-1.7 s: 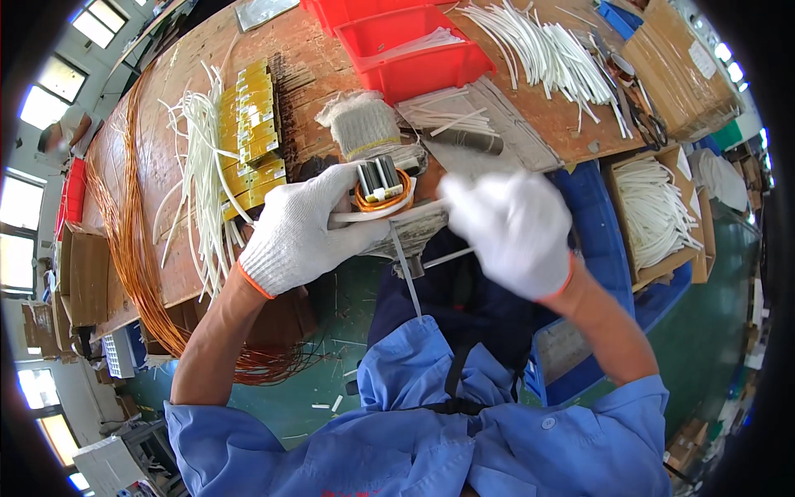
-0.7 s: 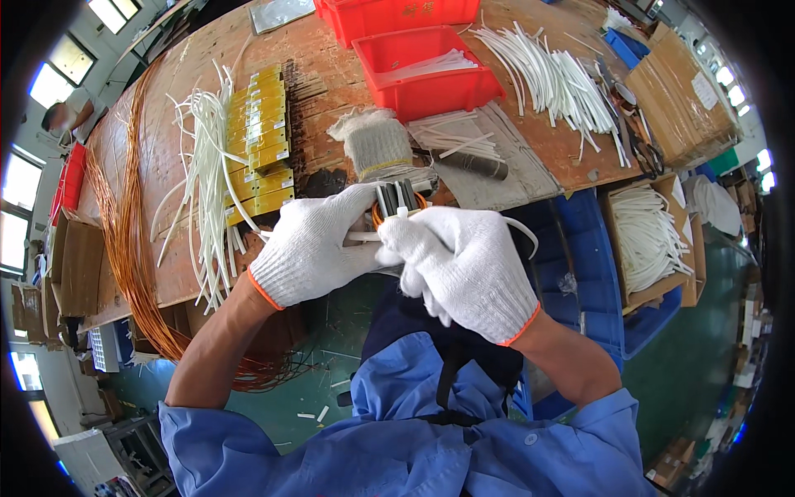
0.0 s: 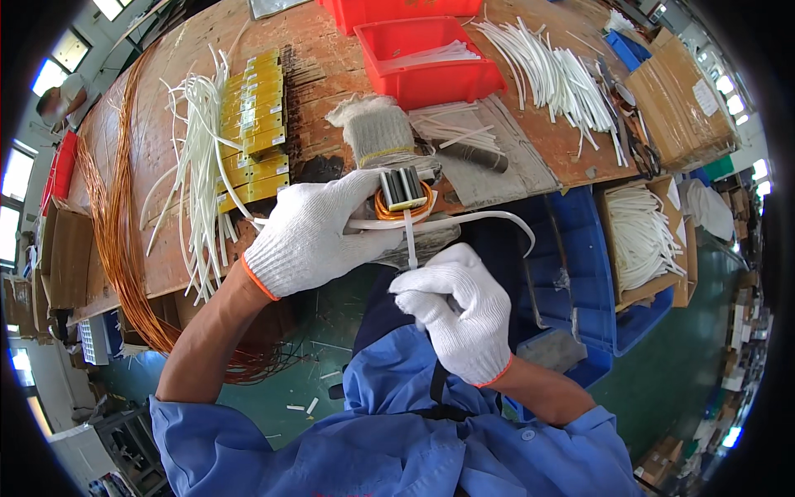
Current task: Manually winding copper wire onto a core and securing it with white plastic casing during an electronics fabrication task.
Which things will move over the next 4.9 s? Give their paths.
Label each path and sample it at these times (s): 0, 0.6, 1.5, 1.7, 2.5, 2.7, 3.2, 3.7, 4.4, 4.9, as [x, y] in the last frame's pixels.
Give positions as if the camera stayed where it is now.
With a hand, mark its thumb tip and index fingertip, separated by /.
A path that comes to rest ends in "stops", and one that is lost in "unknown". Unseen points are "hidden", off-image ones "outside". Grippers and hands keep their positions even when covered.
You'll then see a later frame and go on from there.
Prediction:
transformer core wound with copper coil: [402, 191] [402, 191] [402, 191] [402, 191] [413, 187] [408, 189] [481, 58] outside hidden hidden
metal vise handle: [454, 272] [454, 272] [454, 272] [454, 272] [381, 289] [355, 294] hidden hidden hidden hidden
white cable tie: [410, 239] [406, 232] [401, 223] [406, 281] [400, 299] [396, 303] [514, 322] hidden hidden hidden
left hand: [396, 238]/[380, 193] [389, 235]/[377, 183] [381, 231]/[373, 174] [330, 280]/[333, 245] [427, 206]/[367, 180] [432, 207]/[374, 184] [518, 77]/[445, 63] [355, 114]/[339, 94] [349, 130]/[347, 100] [264, 150]/[277, 111]
right hand: [401, 294]/[401, 287] [413, 192]/[396, 209] [414, 252]/[397, 252] [467, 256]/[474, 238] [415, 273]/[434, 228] [379, 271]/[394, 238] [515, 193]/[445, 144] outside outside [446, 289]/[419, 280]

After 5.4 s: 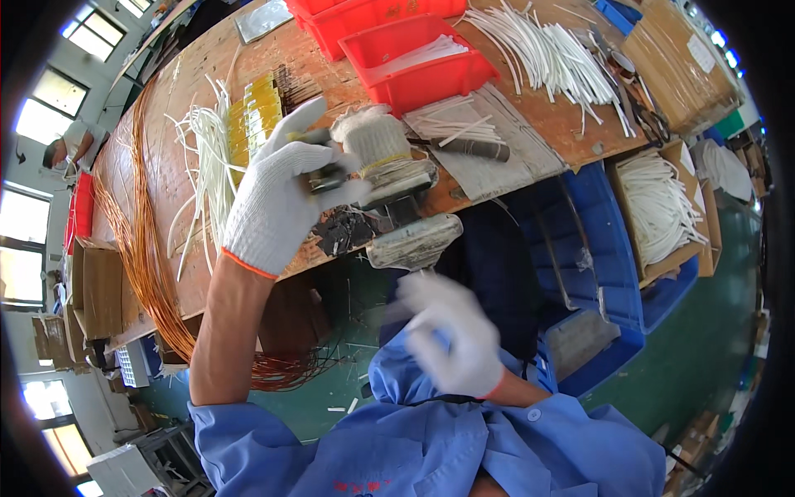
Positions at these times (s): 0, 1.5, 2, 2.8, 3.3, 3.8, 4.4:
bare transformer core with yellow plates: [324, 174] [407, 185] [408, 193] stops
length of copper wire: hidden hidden hidden hidden [278, 330] [324, 283] [314, 328]
left hand: [320, 150]/[328, 111] [418, 215]/[395, 161] [208, 222]/[203, 214] [125, 309]/[130, 306] [115, 244]/[116, 244] [124, 227]/[122, 236] [112, 258]/[116, 265]
right hand: [421, 325]/[418, 284] [435, 292]/[434, 254] [396, 333]/[370, 320] [402, 358]/[393, 355] [526, 382]/[502, 375] [623, 352]/[633, 335] [548, 354]/[544, 361]

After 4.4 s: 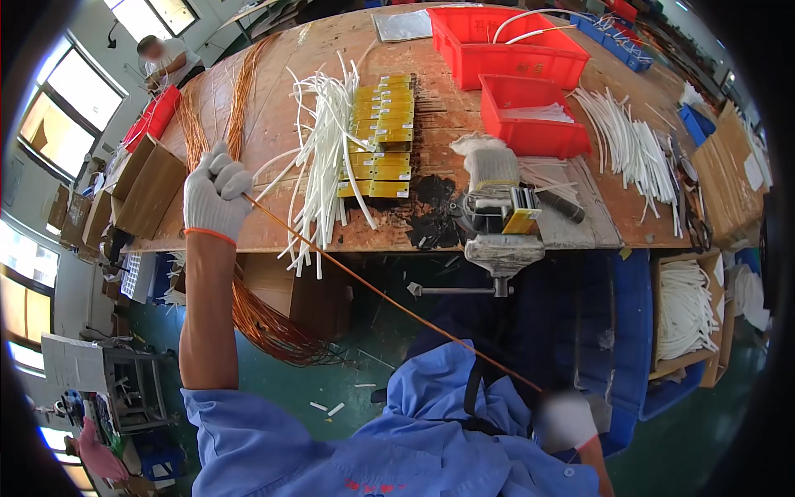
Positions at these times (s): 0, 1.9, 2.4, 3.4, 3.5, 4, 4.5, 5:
length of copper wire: [385, 297] [528, 300] [522, 326] [504, 341] [503, 341] [478, 345] [483, 344] [476, 350]
white insulating sleeve: hidden hidden [418, 360] [453, 328] [453, 330] [466, 342] [473, 343] [461, 349]
left hand: [211, 149]/[216, 155] [382, 177]/[393, 170] [465, 300]/[462, 317] [458, 344]/[466, 324] [458, 345]/[465, 326] [463, 362]/[479, 334] [472, 364]/[483, 338] [475, 362]/[487, 338]
right hand: [554, 410]/[548, 416] [559, 333]/[546, 313] [554, 346]/[546, 318] [541, 362]/[531, 334] [545, 362]/[532, 334] [526, 359]/[500, 332] [518, 358]/[493, 330] [506, 365]/[489, 327]

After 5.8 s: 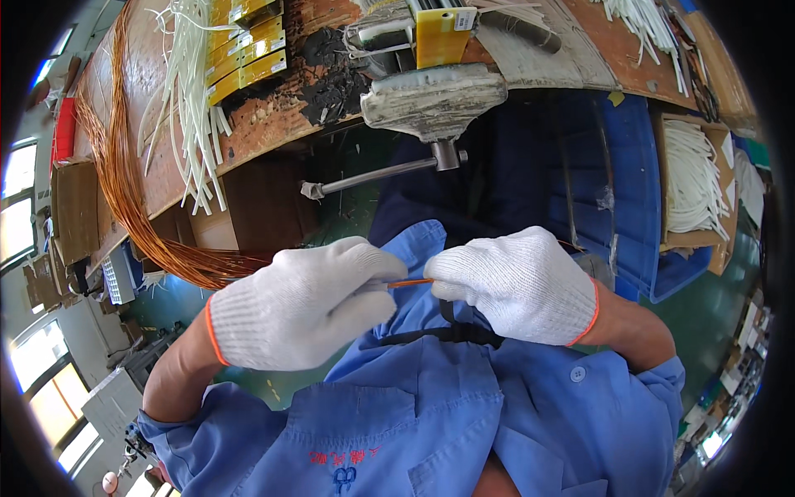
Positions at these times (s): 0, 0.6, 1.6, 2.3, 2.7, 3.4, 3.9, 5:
length of copper wire: [412, 282] hidden [473, 256] [458, 282] [564, 247] [489, 253] [592, 294] [478, 253]
white insulating sleeve: [376, 286] [279, 274] [246, 277] [291, 241] [368, 218] [363, 224] [369, 224] [364, 231]
left hand: [376, 305]/[395, 275] [383, 317]/[367, 308] [384, 295]/[385, 282] [405, 288]/[410, 280] [454, 262]/[447, 257] [470, 262]/[458, 252] [464, 257]/[452, 251] [457, 262]/[438, 253]
right hand: [439, 297]/[443, 277] [416, 313]/[418, 295] [520, 294]/[510, 286] [490, 293]/[490, 290] [474, 260]/[480, 267] [503, 266]/[500, 262] [481, 257]/[483, 258] [495, 256]/[495, 257]

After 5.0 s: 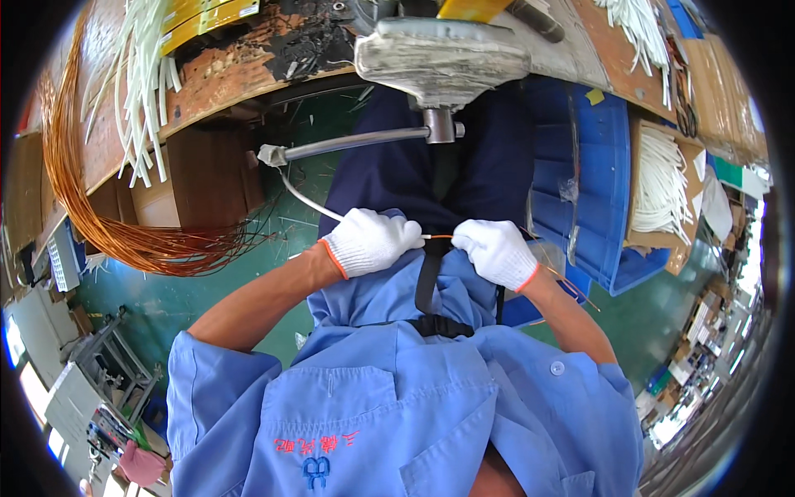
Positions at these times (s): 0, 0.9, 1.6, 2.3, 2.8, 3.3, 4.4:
length of copper wire: [442, 236] hidden [455, 218] [366, 179] [369, 189] [482, 215] outside
white insulating sleeve: [318, 207] [312, 195] [312, 230] [349, 173] [332, 172] [473, 216] outside
left hand: [418, 245]/[398, 235] [423, 236]/[408, 227] [399, 228]/[389, 225] [423, 272]/[431, 260] [483, 278]/[483, 272] [397, 236]/[399, 223] [362, 46]/outside
right hand: [460, 240]/[460, 242] [441, 234]/[443, 234] [513, 240]/[507, 241] [554, 278]/[543, 282] [550, 280]/[542, 273] [543, 223]/[529, 214] outside

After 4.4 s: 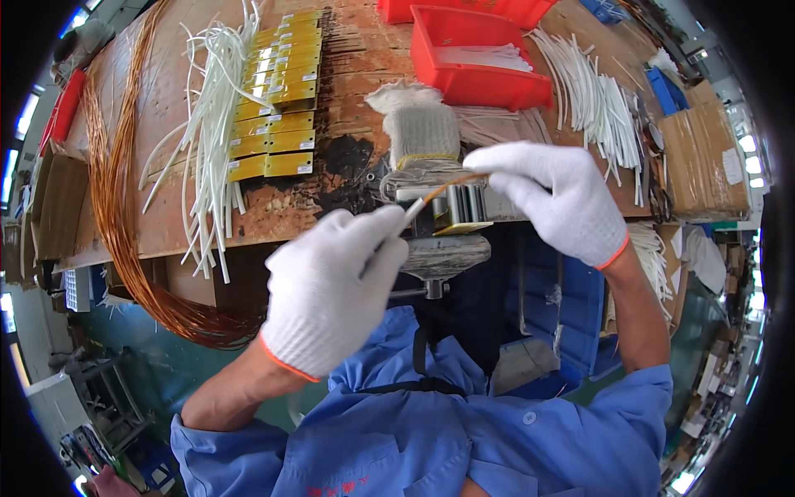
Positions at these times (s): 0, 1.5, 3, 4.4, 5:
length of copper wire: [445, 185] [562, 229] [561, 225] [552, 219] [507, 212]
white insulating sleeve: [411, 214] [391, 355] [377, 381] [356, 422] [382, 377]
metal vise handle: [405, 293] hidden hidden [462, 275] [452, 288]
white cable tie: hidden hidden [547, 24] [443, 211] [455, 215]
left hand: [388, 250]/[393, 215] [417, 252]/[418, 219] [428, 239]/[422, 205] [431, 238]/[412, 200] [439, 232]/[426, 194]
right hand: [503, 185]/[482, 168] [524, 71]/[523, 65] [646, 60]/[628, 54] [495, 265]/[484, 273] [523, 249]/[540, 220]

